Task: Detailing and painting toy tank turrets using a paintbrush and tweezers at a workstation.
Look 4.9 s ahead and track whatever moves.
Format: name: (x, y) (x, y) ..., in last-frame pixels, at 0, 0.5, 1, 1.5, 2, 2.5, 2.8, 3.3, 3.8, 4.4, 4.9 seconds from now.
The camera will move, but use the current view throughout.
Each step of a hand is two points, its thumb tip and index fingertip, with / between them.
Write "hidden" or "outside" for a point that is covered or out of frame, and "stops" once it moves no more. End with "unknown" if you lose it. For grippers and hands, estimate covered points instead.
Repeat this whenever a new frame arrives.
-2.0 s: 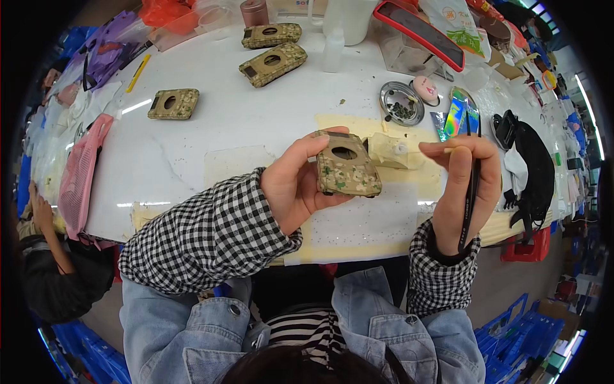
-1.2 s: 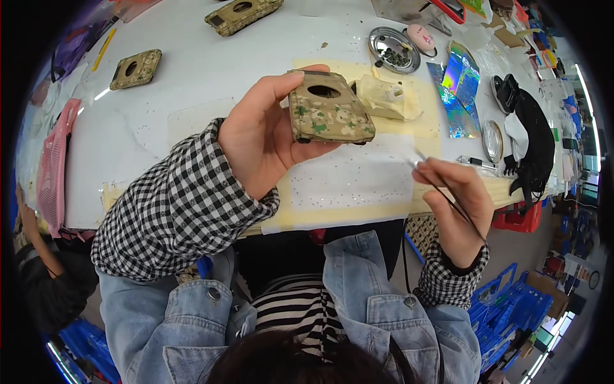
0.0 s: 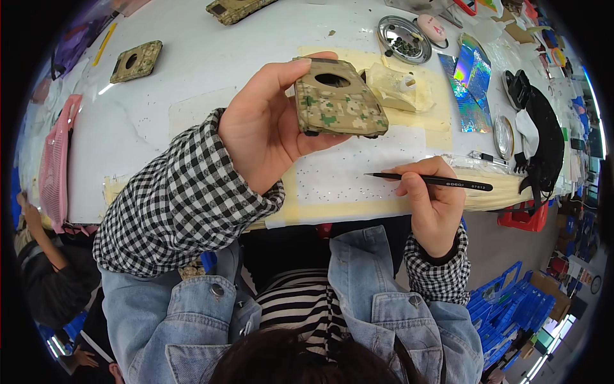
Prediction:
black tweezers: (432, 180) (433, 179) (432, 179) (437, 179) (491, 165) (477, 147) (475, 148) stops
right hand: (404, 175)/(401, 173) (408, 174)/(404, 172) (403, 176)/(401, 171) (412, 173)/(407, 173) (494, 158)/(466, 140) (449, 130)/(428, 112) (443, 132)/(424, 113) (441, 132)/(423, 116) (448, 133)/(426, 114) (445, 133)/(426, 115) (442, 131)/(423, 116)

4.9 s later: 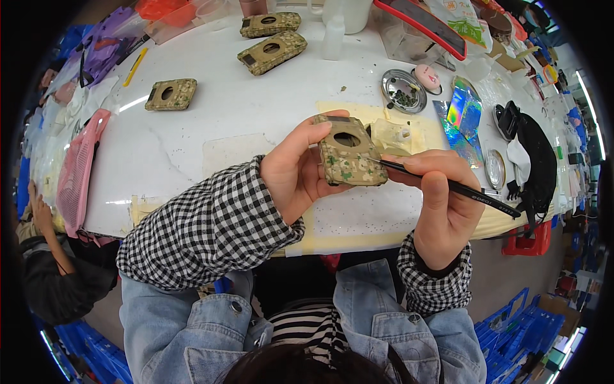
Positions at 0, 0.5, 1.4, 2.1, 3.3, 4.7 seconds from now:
black tweezers: (449, 184) (449, 183) (450, 184) (447, 163) (440, 155) hidden
right hand: (425, 174)/(412, 163) (430, 175)/(415, 163) (433, 176)/(417, 163) (424, 141)/(432, 126) (420, 133)/(429, 127) unknown

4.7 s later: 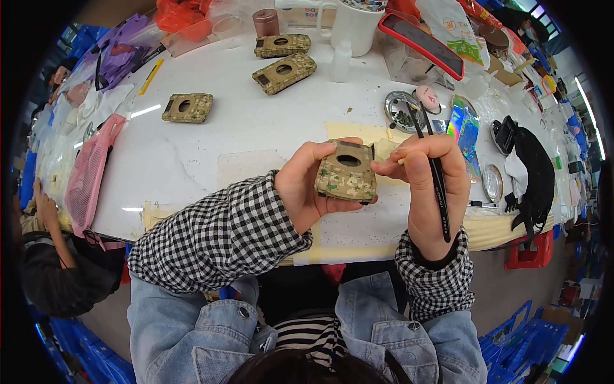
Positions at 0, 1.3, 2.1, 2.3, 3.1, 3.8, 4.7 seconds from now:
camouflage toy tank hull: (346, 171) (350, 164) (352, 168) (352, 167) (330, 119) (333, 123) (330, 124)
black tweezers: hidden (463, 191) (436, 182) (462, 183) (411, 236) (389, 218) (391, 217)
thin applicator stick: hidden (419, 177) (394, 183) (423, 170) (405, 145) stops
left hand: (327, 141)/(361, 146) (328, 128)/(364, 134) (331, 128)/(368, 142) (329, 126)/(367, 135) (294, 90)/(332, 90) (299, 93)/(336, 93) (295, 92)/(334, 95)

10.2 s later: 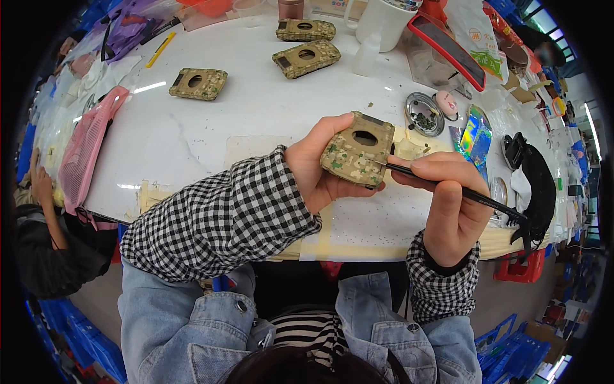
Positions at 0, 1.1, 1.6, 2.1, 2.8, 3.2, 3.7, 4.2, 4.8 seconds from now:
camouflage toy tank hull: (359, 150) (355, 147) (361, 132) (262, 110) (202, 101) (193, 104) stops
camouflage toy tank hull: (307, 59) (307, 59) (307, 59) (307, 59) (307, 59) (307, 59) (311, 54) (347, 77) (409, 130)
black tweezers: (455, 188) (501, 319) (504, 350) (505, 369) (486, 227) (483, 230) (485, 233) (504, 254) (465, 179)
left hand: (345, 109)/(380, 136) (339, 112)/(381, 133) (336, 97)/(379, 112) (248, 116)/(250, 79) (194, 121)/(178, 85) (196, 117)/(192, 89) (311, 72)/(295, 49) (343, 106)/(338, 51) (393, 171)/(400, 86)
right hand: (444, 181)/(417, 165) (514, 362)/(471, 334) outside (491, 376)/(460, 368) (490, 210)/(487, 206) (488, 211)/(483, 213) (488, 214)/(483, 215) (517, 230)/(502, 210) (421, 171)/(449, 107)

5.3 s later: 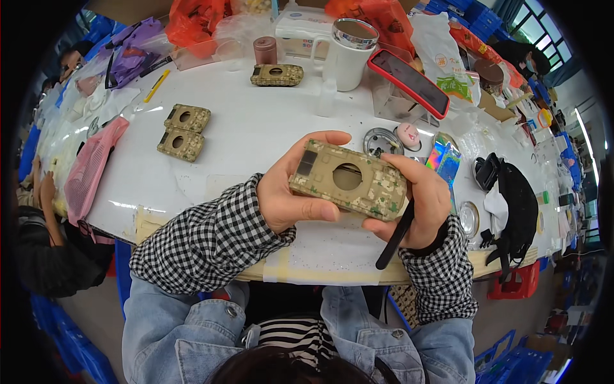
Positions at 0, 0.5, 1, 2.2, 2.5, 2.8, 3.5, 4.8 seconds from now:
camouflage toy tank hull: (348, 180) (334, 168) (314, 134) (333, 163) (335, 167) (334, 166) (332, 160) (337, 155)
black tweezers: (401, 228) (396, 223) (441, 207) (437, 220) (423, 213) (420, 213) (445, 220) (360, 265)
thin applicator stick: (372, 185) (372, 185) (372, 185) (398, 189) (385, 186) (383, 184) (411, 186) (367, 187)
left hand: (339, 212)/(345, 142) (322, 183)/(344, 141) (296, 119)/(322, 113) (322, 154)/(333, 131) (323, 156)/(336, 134) (322, 156)/(336, 133) (317, 149)/(330, 129) (320, 130)/(333, 129)
right hand: (356, 221)/(391, 156) (354, 227)/(383, 153) (414, 184)/(416, 186) (410, 191)/(414, 177) (398, 187)/(399, 178) (395, 185)/(395, 179) (432, 185)/(428, 181) (332, 265)/(332, 257)

